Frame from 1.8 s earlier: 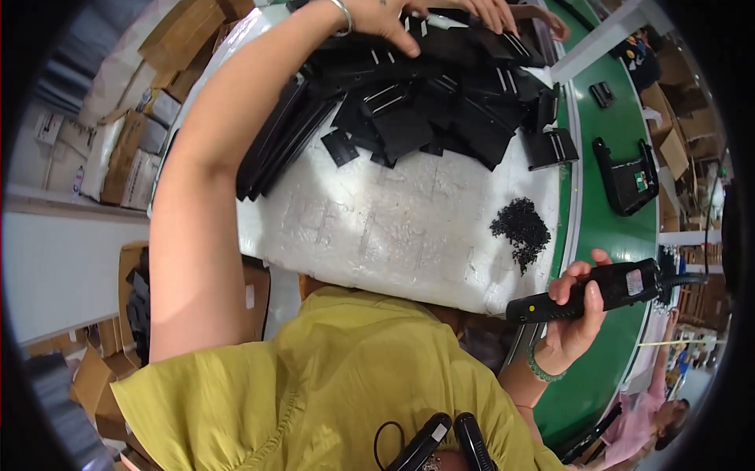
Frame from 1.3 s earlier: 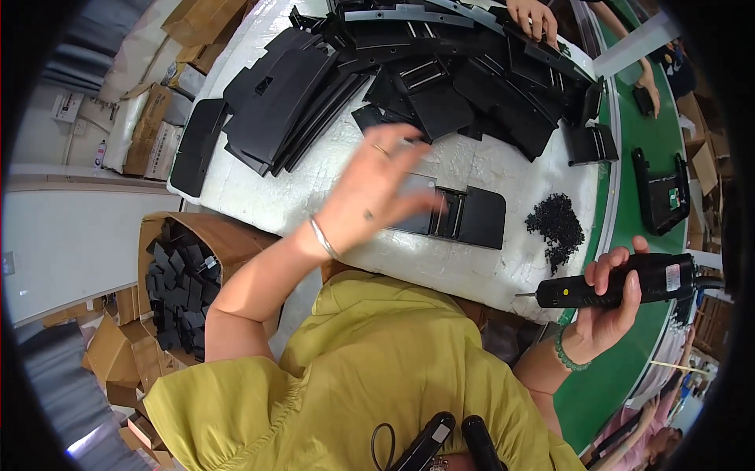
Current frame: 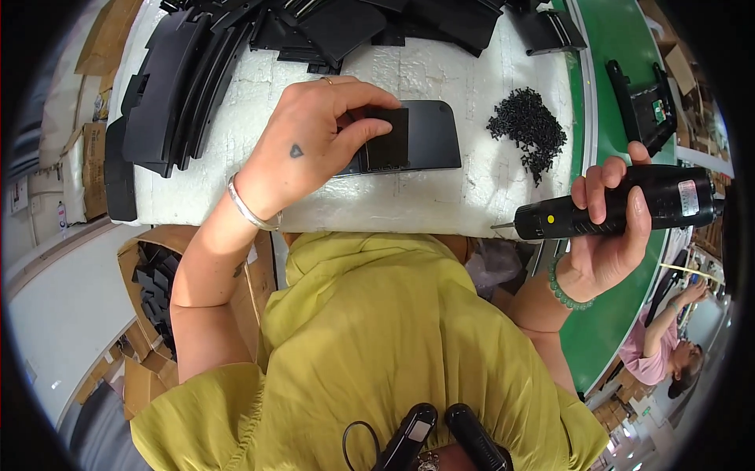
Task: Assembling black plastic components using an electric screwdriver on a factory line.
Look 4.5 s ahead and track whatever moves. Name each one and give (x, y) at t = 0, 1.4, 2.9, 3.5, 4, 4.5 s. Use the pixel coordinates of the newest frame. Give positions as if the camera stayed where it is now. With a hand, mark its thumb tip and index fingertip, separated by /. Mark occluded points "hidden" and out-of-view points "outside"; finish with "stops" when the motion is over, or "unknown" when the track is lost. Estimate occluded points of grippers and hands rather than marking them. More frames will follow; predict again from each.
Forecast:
black electric screwdriver: (616, 204) (622, 105) (626, 204) (544, 165) (470, 145) (619, 104)
black plastic panel with metal rods: (389, 139) (411, 159) (413, 165) stops
small black plastic cover: (386, 138) (402, 163) (414, 167) stops
left hand: (382, 126)/(388, 106) (404, 170)/(406, 122) (462, 120)/(468, 63) (413, 166)/(416, 132) (418, 164)/(411, 135) (420, 169)/(418, 134)
right hand: (638, 198)/(630, 139) (609, 77)/(615, 53) (653, 254)/(712, 192) (549, 208)/(589, 94) (429, 174)/(491, 113) (636, 80)/(650, 50)

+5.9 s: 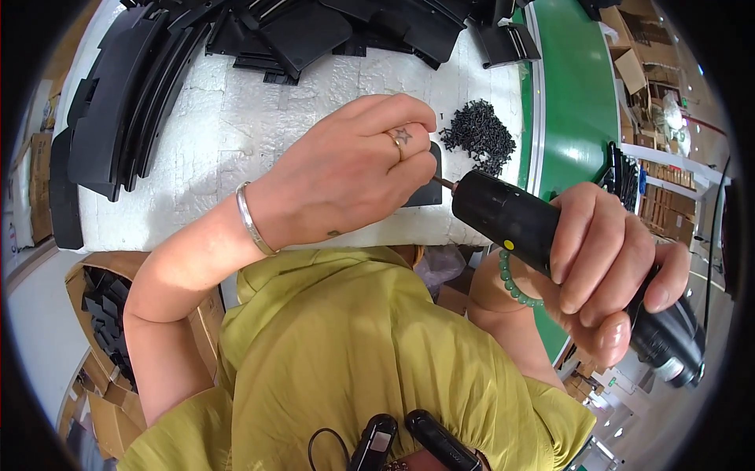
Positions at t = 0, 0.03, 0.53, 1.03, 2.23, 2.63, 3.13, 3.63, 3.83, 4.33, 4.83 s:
black electric screwdriver: (578, 259) (576, 258) (542, 269) (502, 272) (549, 202) (577, 189) (525, 166) (547, 143) (561, 164) (598, 240) (579, 117)
black plastic panel with metal rods: (415, 188) (415, 188) (415, 188) (415, 188) (482, 174) (507, 139) (65, 180) (106, 358) hidden hidden hidden
assembled black plastic panel: (64, 192) (64, 192) (64, 192) (64, 192) (64, 192) (64, 192) (64, 192) (109, 371) hidden hidden hidden
black plastic panel with metal rods: hidden hidden hidden hidden hidden hidden hidden hidden hidden outside (394, 172)
left hand: (399, 182)/(415, 165) (398, 183)/(414, 166) (369, 151)/(368, 101) (378, 180)/(366, 144) (460, 177)/(461, 172) (363, 287)/(356, 179) (63, 219)/(68, 213) (101, 372)/(105, 374) (44, 261)/(42, 247) outside (357, 208)/(393, 139)
right hand: (604, 328)/(653, 298) (608, 323)/(656, 292) (564, 322)/(618, 279) (482, 311)/(543, 266) (509, 219)/(531, 139) (548, 214)/(538, 126) (541, 151)/(523, 88) (556, 126)/(544, 82) (567, 150)/(557, 106) (615, 240)/(619, 194) (585, 93)/(590, 77)

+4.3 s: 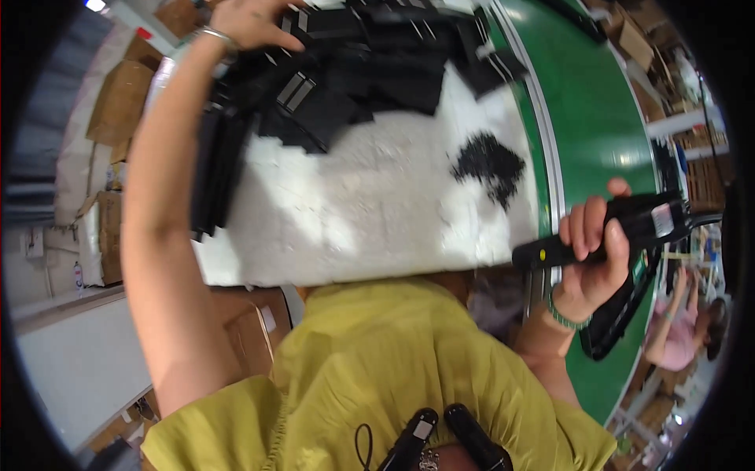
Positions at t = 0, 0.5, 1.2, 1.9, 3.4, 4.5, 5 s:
black electric screwdriver: (599, 232) (552, 117) (573, 145) (554, 171) (582, 179) (543, 189) (500, 186)
black plastic panel with metal rods: (313, 26) (397, 220) (405, 208) stops
small black plastic cover: hidden hidden hidden hidden (308, 131) (402, 209) (405, 214)
left hand: (301, 48)/(316, 0) (380, 253)/(396, 192) (446, 169)/(445, 150) (450, 176)/(439, 152) (318, 148)/(297, 128) (400, 210)/(410, 181) (407, 220)/(400, 184)
right hand: (616, 225)/(611, 176) (545, 90)/(549, 71) (599, 132)/(603, 89) (584, 191)/(605, 132) (604, 176)/(614, 127) (586, 183)/(593, 133) (529, 216)/(542, 137)

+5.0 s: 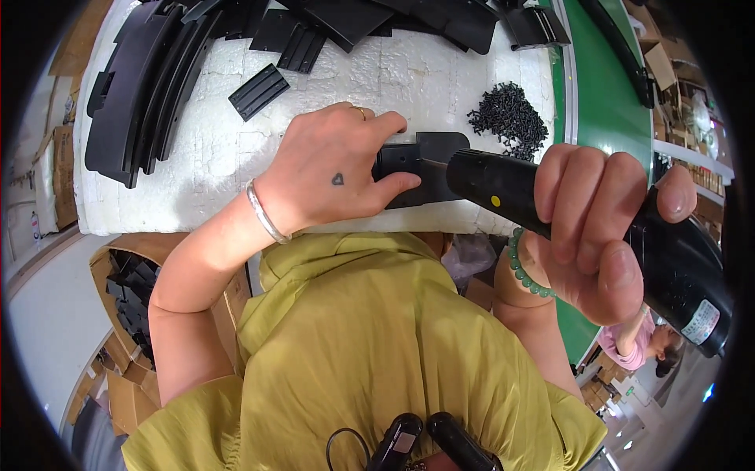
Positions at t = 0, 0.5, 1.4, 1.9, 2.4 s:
black electric screwdriver: (590, 224) (564, 213) (567, 185) (606, 118) (639, 174)
left hand: (397, 179)/(397, 131) (399, 173)/(406, 135) (390, 173)/(401, 141) (405, 144)/(408, 100) (468, 119)/(473, 107)
right hand: (608, 281)/(677, 205) (557, 282)/(626, 215) (535, 232)/(609, 177) (599, 97)/(616, 72) (671, 184)/(696, 145)

